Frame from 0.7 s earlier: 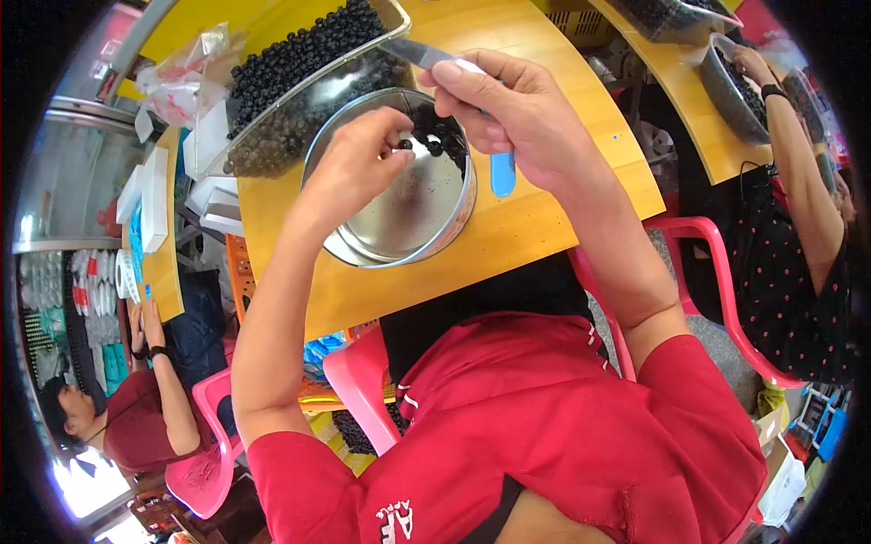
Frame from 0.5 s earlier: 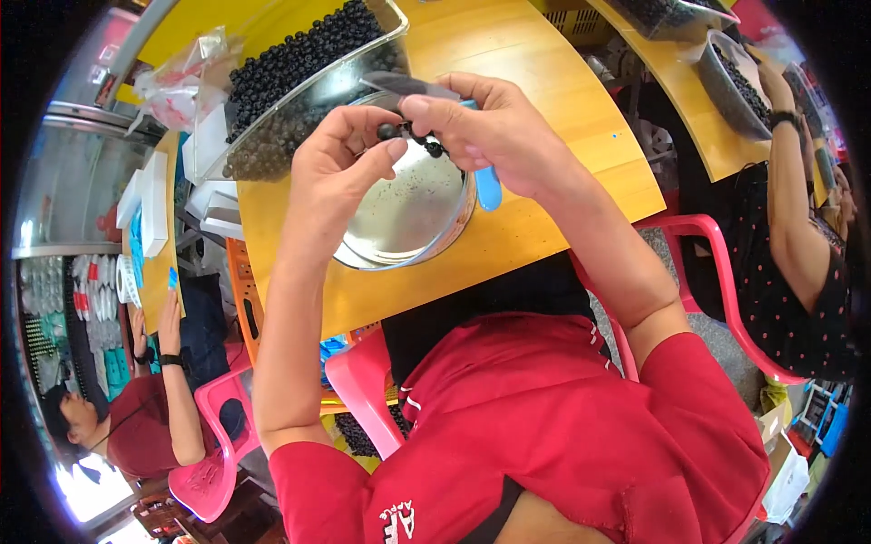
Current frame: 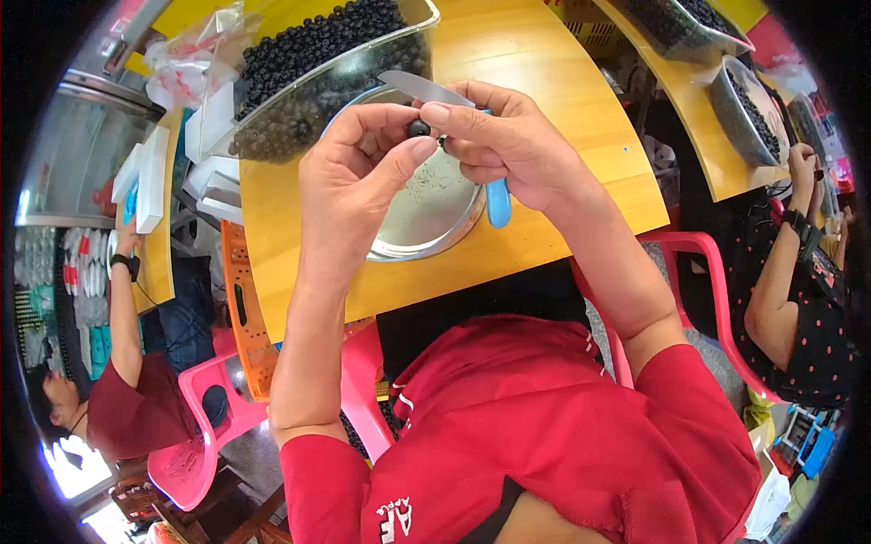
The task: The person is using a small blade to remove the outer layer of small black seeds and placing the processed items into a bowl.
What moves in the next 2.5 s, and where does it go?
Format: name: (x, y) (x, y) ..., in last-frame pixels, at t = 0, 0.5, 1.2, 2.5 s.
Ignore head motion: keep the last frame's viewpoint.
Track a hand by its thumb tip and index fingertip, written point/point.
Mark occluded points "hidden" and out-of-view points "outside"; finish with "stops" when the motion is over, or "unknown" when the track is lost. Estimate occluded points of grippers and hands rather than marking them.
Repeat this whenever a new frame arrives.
small knife with blue handle: (465, 105) (455, 118) (452, 120) (425, 128)
small black seed: (419, 129) (405, 136) (410, 144) (394, 148)
left hand: (425, 143)/(416, 119) (415, 149)/(405, 123) (418, 159)/(403, 128) (391, 160)/(393, 140)
right hand: (437, 107)/(424, 111) (421, 130)/(411, 119) (433, 133)/(410, 118) (438, 129)/(401, 116)

